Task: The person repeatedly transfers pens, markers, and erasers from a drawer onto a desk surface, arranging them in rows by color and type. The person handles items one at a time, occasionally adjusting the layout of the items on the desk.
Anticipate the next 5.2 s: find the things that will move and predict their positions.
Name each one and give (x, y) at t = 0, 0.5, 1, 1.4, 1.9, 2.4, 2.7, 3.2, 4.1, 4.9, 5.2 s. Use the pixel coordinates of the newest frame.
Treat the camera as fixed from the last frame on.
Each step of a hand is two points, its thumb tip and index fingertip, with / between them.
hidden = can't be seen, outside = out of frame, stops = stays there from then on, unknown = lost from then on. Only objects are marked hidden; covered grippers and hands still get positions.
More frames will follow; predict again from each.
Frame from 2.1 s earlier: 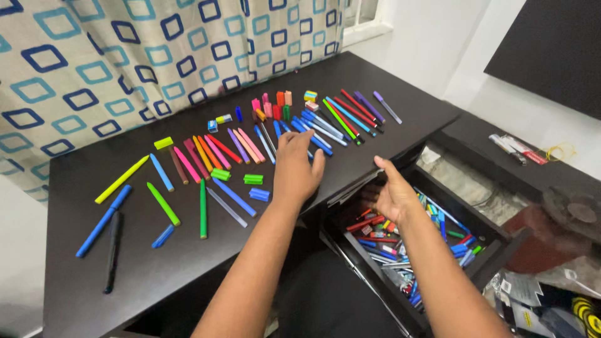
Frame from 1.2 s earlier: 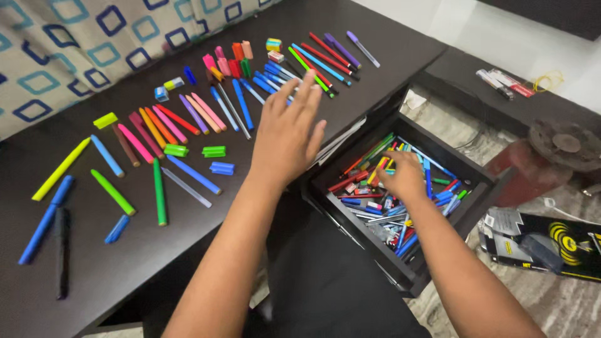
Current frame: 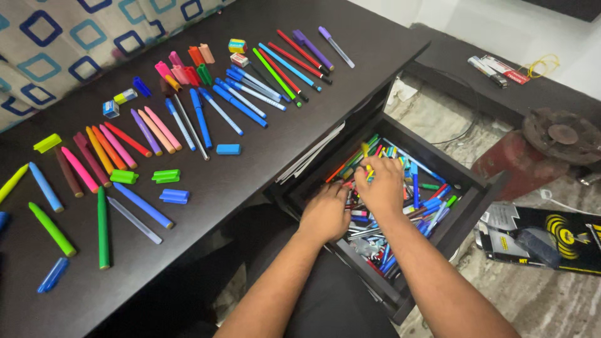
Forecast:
yellow marker: (369, 172) (365, 172) (363, 175) (354, 165) (197, 122) (162, 115) (164, 123) (170, 126) stops
left hand: (346, 211)/(345, 185) (350, 201)/(339, 170) (337, 206)/(337, 195) (311, 245)/(307, 199) (50, 208)/(6, 179) (54, 205)/(19, 180) (63, 206)/(32, 180) (63, 206)/(30, 182) (282, 230)/(270, 194) (352, 194)/(349, 160) (358, 199)/(361, 170)
right hand: (360, 169)/(364, 165) (371, 157)/(378, 164) (357, 183)/(361, 183) (329, 204)/(334, 191) (198, 166)/(207, 150) (155, 139)/(165, 127) (154, 141)/(161, 130) (210, 194)/(208, 151) (381, 177)/(394, 166) (366, 193)/(359, 177) (369, 198)/(363, 190)

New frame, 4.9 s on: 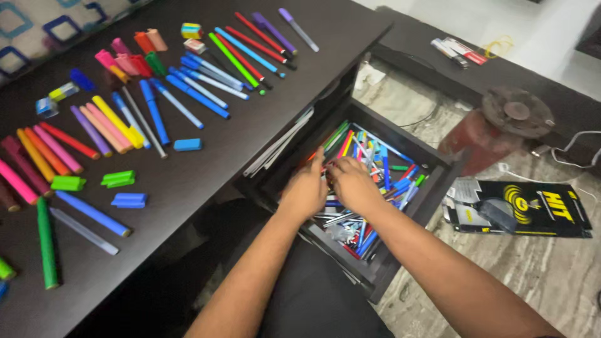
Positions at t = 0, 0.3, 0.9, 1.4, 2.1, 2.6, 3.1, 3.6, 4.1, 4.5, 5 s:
small orange eraser: hidden hidden (329, 167) (331, 167) (347, 138) (207, 11) (205, 24) stops
left hand: (322, 184)/(317, 150) (327, 190)/(328, 159) (309, 162)/(290, 120) (290, 161)/(285, 124) (222, 136)/(214, 104) (193, 126)/(168, 93) (196, 119)/(154, 84) (227, 170)/(188, 117) (333, 162)/(330, 167) (349, 170)/(353, 164) (344, 166)/(350, 153)
right hand: (336, 183)/(329, 166) (340, 187)/(334, 179) (329, 176)/(331, 165) (334, 176)/(333, 163) (342, 148)/(348, 135) (205, 16)/(209, 7) outside (305, 146)/(295, 113) (374, 163)/(372, 153) (364, 163)/(361, 155) (355, 165)/(353, 145)

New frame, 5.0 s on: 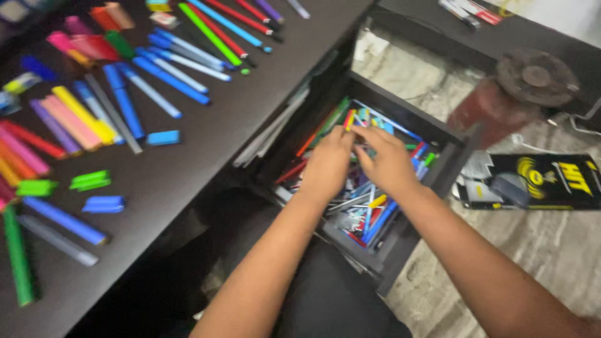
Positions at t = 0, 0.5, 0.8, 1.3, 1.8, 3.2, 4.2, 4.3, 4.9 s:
teal and yellow sleeved eraser: hidden hidden (168, 172) (99, 167) hidden (92, 166) stops
left hand: (344, 152)/(351, 136) (271, 220)/(268, 172) (76, 206)/(36, 159) (37, 213)/outside (109, 228)/outside (305, 171)/(287, 137) (305, 183)/(307, 171) (294, 193)/(302, 179) (110, 324)/(102, 297)
right hand: (356, 150)/(354, 128) (289, 195)/(296, 173) (136, 217)/(127, 191) (57, 205)/(38, 176) (174, 225)/(191, 164) (340, 143)/(346, 128) (325, 150)/(322, 161) (327, 151)/(321, 160) (249, 220)/(246, 204)

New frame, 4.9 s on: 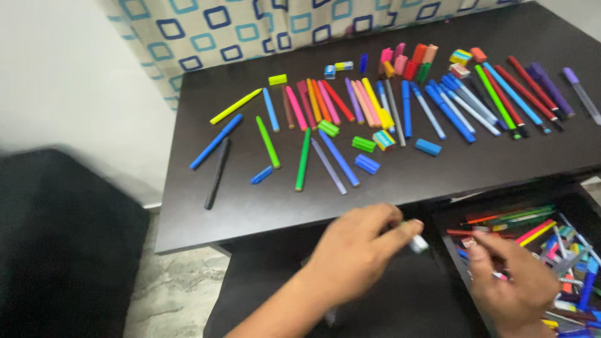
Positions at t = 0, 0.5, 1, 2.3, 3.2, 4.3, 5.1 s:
green and white eraser: (418, 244) (340, 185) (277, 137) (279, 156) stops
pink and white eraser: hidden hidden hidden hidden hidden (549, 244) (402, 171)
left hand: (395, 244)/(417, 225) (272, 192)/(282, 166) (250, 159)/(247, 135) (415, 207)/(423, 181) (503, 262)/(511, 259) (504, 253)/(516, 231) (354, 164)/(354, 143)
right hand: (474, 245)/(480, 233) (292, 209)/(287, 180) (270, 145)/(276, 132) (536, 217)/(549, 213) (514, 277)/(514, 266) (569, 250)/(564, 236) (396, 180)/(403, 130)

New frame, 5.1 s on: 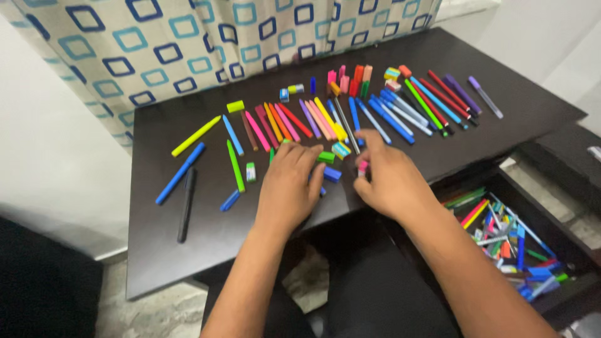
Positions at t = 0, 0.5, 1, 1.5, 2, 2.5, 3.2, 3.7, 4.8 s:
pink and white eraser: (362, 169) (349, 165) (348, 170) stops
pale blue-grey ballpoint pen: hidden hidden hidden hidden hidden hidden hidden (453, 242) (365, 128)
left hand: (323, 167)/(320, 149) (320, 168)/(319, 146) (346, 187)/(346, 160) (438, 223)/(443, 200) (463, 239)/(469, 201) (460, 244)/(467, 234) (454, 247)/(465, 242) (460, 221)/(486, 198) (368, 175)/(361, 150)
right hand: (359, 176)/(359, 132) (347, 177)/(362, 141) (406, 216)/(428, 190) (489, 217)/(492, 214) (483, 247)/(479, 231) (476, 250)/(474, 231) (477, 259)/(478, 244) (480, 239)/(481, 231) (367, 127)/(374, 122)

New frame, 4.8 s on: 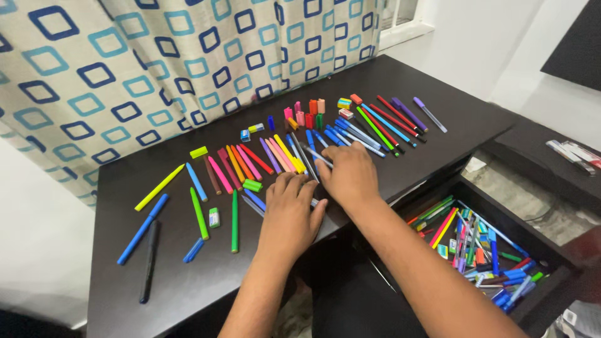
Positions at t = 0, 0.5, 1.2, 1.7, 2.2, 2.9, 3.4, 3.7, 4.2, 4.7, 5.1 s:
red pencil: hidden hidden hidden hidden hidden hidden hidden hidden (430, 254) (432, 247) (452, 252)
left hand: (325, 204)/(315, 181) (325, 204)/(313, 177) (326, 204)/(312, 175) (326, 203)/(312, 174) (326, 204)/(312, 174) (327, 203)/(313, 172) (371, 216)/(363, 187) (442, 247)/(446, 227) (418, 249)/(425, 244) (420, 247)/(424, 242) (425, 256)/(432, 247)
right hand: (320, 158)/(326, 151) (410, 174)/(467, 152) (419, 192)/(446, 186) (373, 210)/(377, 205) (449, 160)/(470, 146) (469, 196)/(474, 194) (454, 248)/(451, 238) (449, 256)/(445, 249) (442, 258)/(440, 251) (436, 248)/(438, 243) (479, 260)/(475, 249)

